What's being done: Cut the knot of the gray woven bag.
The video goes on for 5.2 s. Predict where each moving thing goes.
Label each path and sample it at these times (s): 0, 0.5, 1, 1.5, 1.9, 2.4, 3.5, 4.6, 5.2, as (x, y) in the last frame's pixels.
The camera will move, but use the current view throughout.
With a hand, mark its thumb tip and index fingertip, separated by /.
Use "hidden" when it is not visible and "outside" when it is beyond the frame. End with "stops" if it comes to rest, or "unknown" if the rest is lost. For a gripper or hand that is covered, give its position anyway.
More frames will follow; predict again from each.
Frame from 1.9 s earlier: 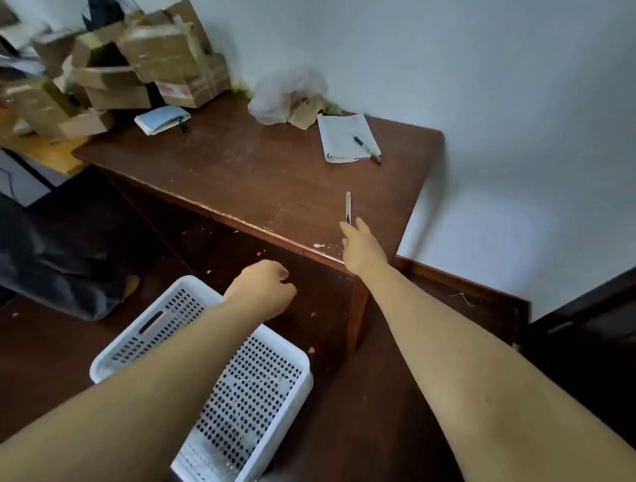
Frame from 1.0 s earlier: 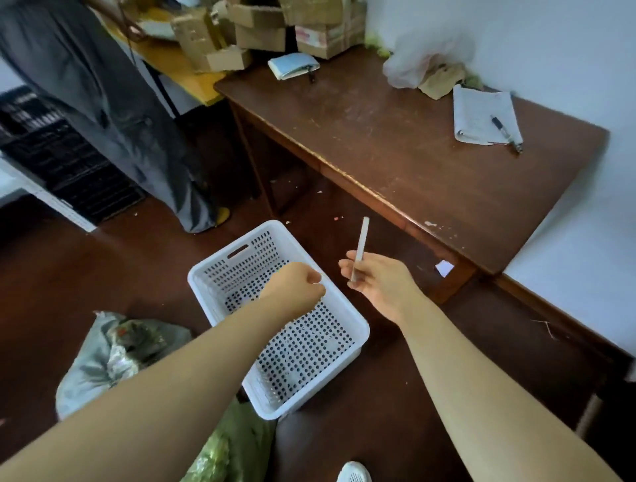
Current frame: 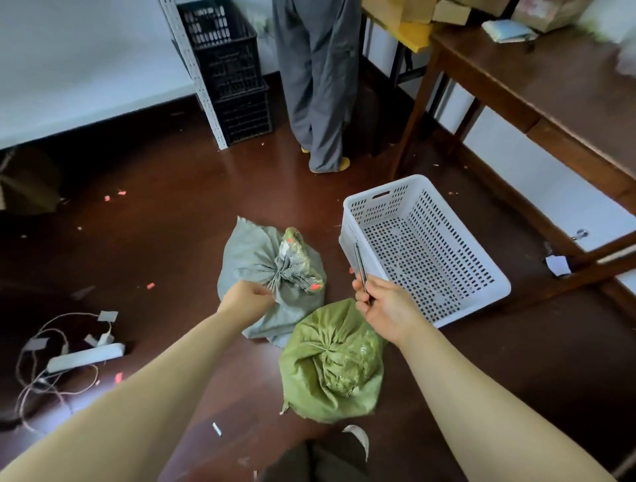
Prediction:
small metal knife: (362, 270) (337, 278) (279, 283) (291, 287) (290, 286) (291, 282) (300, 285) (294, 282) (292, 289)
gray woven bag: (270, 278) (270, 278) (270, 278) (270, 278) (265, 288) (259, 299) (265, 295) stops
left hand: (266, 300)/(267, 298) (257, 276)/(259, 278) (235, 271)/(231, 267) (278, 272)/(288, 247) (282, 281)/(292, 252) (279, 263)/(279, 263) (281, 267)/(287, 258) (280, 284)/(283, 282) (282, 276)/(279, 278)
right hand: (362, 286)/(352, 278) (338, 294)/(334, 287) (277, 296)/(276, 290) (290, 294)/(291, 286) (290, 289)/(292, 283) (290, 286)/(289, 282) (287, 281)/(291, 283) (297, 286)/(291, 289) (289, 283)/(292, 282)

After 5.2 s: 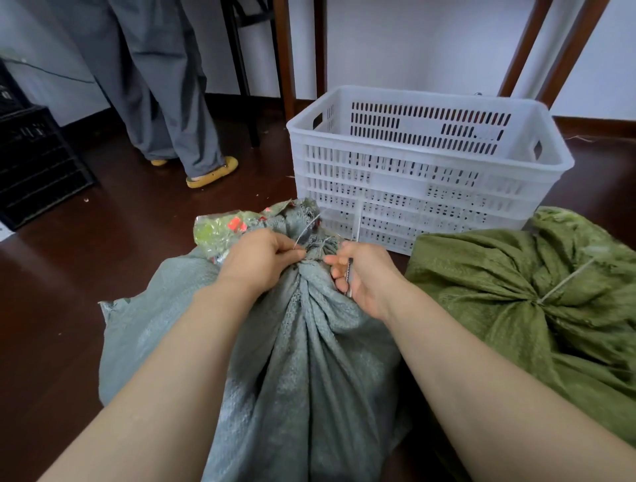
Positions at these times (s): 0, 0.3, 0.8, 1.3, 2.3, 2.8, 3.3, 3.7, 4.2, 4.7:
small metal knife: (353, 248) (360, 208) (352, 232) (342, 216) (357, 200) (345, 207) (351, 204) (340, 255) (316, 195) (324, 209)
gray woven bag: (288, 343) (299, 334) (304, 356) (298, 351) (292, 345) (287, 350) (290, 354) (290, 356) (291, 330) (292, 339)
white zip tie: (305, 231) (300, 202) (324, 225) (324, 225) hidden hidden hidden (277, 206) (253, 183) (261, 190)
left hand: (304, 251)/(302, 261) (310, 213)/(295, 232) (332, 279)/(328, 255) (303, 280)/(292, 262) (326, 249)/(322, 240) (295, 228)/(296, 239) (295, 235)/(299, 243) (296, 237)/(301, 246) (283, 212)/(293, 221) (289, 220)/(294, 233)
right hand: (333, 247)/(331, 251) (314, 250)/(338, 239) (334, 274)/(326, 252) (317, 255)/(307, 235) (314, 224)/(322, 225) (299, 233)/(308, 229) (329, 209)/(336, 216) (334, 245)/(324, 245) (322, 209)/(308, 200) (327, 227)/(324, 235)

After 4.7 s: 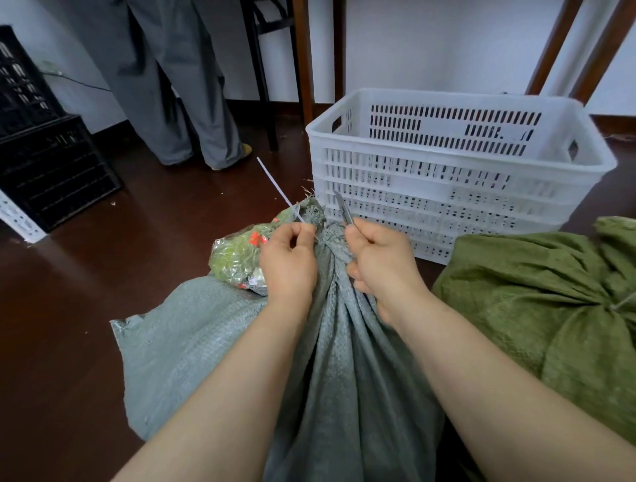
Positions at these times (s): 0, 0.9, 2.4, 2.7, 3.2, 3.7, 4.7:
small metal knife: (346, 213) (334, 251) (318, 257) (313, 249) (322, 249) (326, 251) (328, 252)
white zip tie: (282, 193) (275, 196) (264, 182) (259, 180) (268, 181) (273, 184) (275, 180)
left hand: (309, 223)/(315, 237) (302, 219)/(307, 231) (292, 210)/(300, 221) (288, 208)/(296, 219) (298, 209)/(305, 220) (300, 214)/(308, 225) (301, 211)/(309, 219)
right hand: (348, 231)/(345, 239) (330, 253)/(329, 251) (313, 263)/(319, 268) (309, 255)/(316, 266) (321, 254)/(327, 272) (321, 257)/(327, 275) (325, 256)/(329, 278)

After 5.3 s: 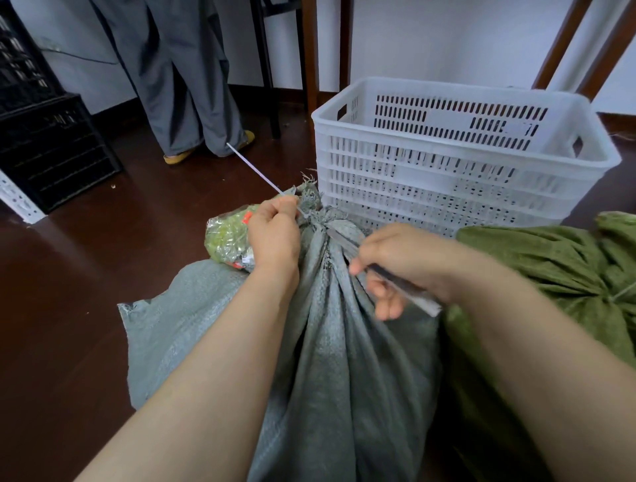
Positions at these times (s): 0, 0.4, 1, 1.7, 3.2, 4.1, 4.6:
small metal knife: (386, 276) (387, 211) (411, 195) (604, 163) hidden outside hidden
gray woven bag: (308, 338) (316, 342) (311, 315) stops
white zip tie: (264, 178) (288, 174) (291, 156) (535, 153) hidden hidden hidden
left hand: (293, 198)/(296, 208) (313, 202)/(319, 215) (307, 168)/(315, 178) (443, 130)/(449, 128) unknown
right hand: (359, 265)/(356, 276) (334, 233)/(359, 228) (385, 202)/(376, 212) (542, 161)/(546, 170) unknown

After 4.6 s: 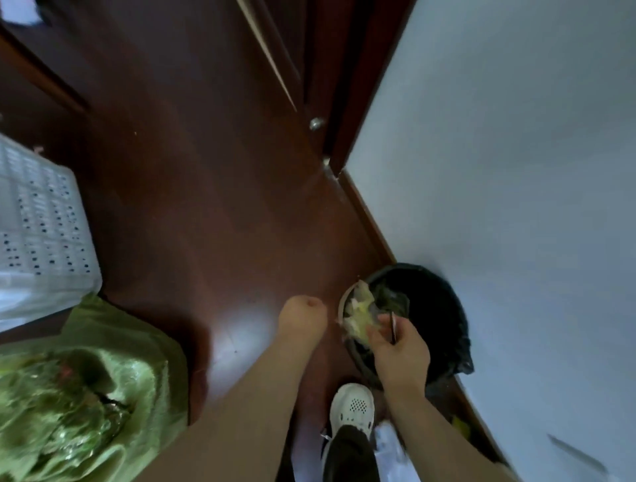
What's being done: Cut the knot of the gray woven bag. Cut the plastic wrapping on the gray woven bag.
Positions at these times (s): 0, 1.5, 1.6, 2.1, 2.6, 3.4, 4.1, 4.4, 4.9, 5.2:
small metal knife: (394, 328) (126, 416) outside outside outside outside outside outside outside outside
left hand: (316, 312)/(324, 320) outside outside outside outside outside outside outside outside outside
right hand: (372, 326)/(379, 323) (123, 435)/(119, 451) outside outside outside outside outside outside outside outside

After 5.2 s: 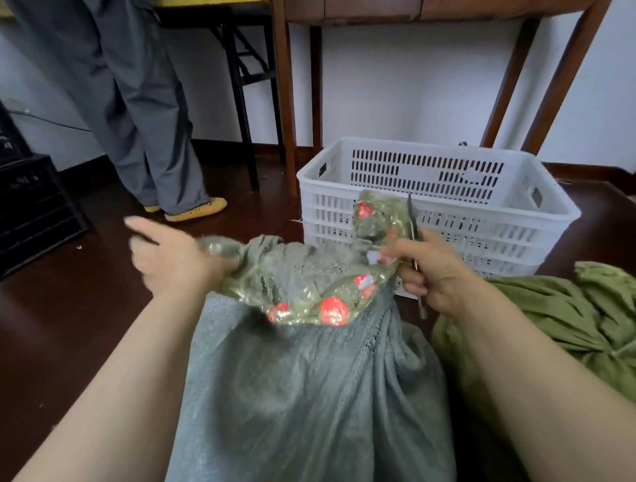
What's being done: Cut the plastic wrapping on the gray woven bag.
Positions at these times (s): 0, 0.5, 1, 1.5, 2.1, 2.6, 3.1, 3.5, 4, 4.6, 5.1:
small metal knife: (415, 253) (465, 274) (456, 254) (447, 235) (400, 231) (390, 213) (393, 209) (383, 212) (386, 211) (396, 218) (379, 200)
gray woven bag: (308, 373) (273, 391) (268, 400) (299, 384) (300, 378) (298, 373) (297, 372) (299, 375) stops
left hand: (238, 262)/(151, 230) (422, 356)/(381, 272) (456, 453)/(416, 325) (350, 285)/(369, 256) (332, 253)/(334, 230) (336, 258)/(335, 236) (332, 235)/(321, 224) (343, 214)/(335, 222) (327, 219)/(338, 221) (352, 234)/(348, 228) (367, 249)/(331, 208)
right hand: (376, 255)/(389, 241) (426, 222)/(443, 281) (412, 305)/(431, 300) (394, 238)/(401, 230) (350, 247)/(358, 234) (347, 231)/(351, 223) (342, 235)/(353, 221) (336, 247)/(347, 232) (339, 233)/(346, 232) (363, 231)/(364, 233) (340, 233)/(359, 230)

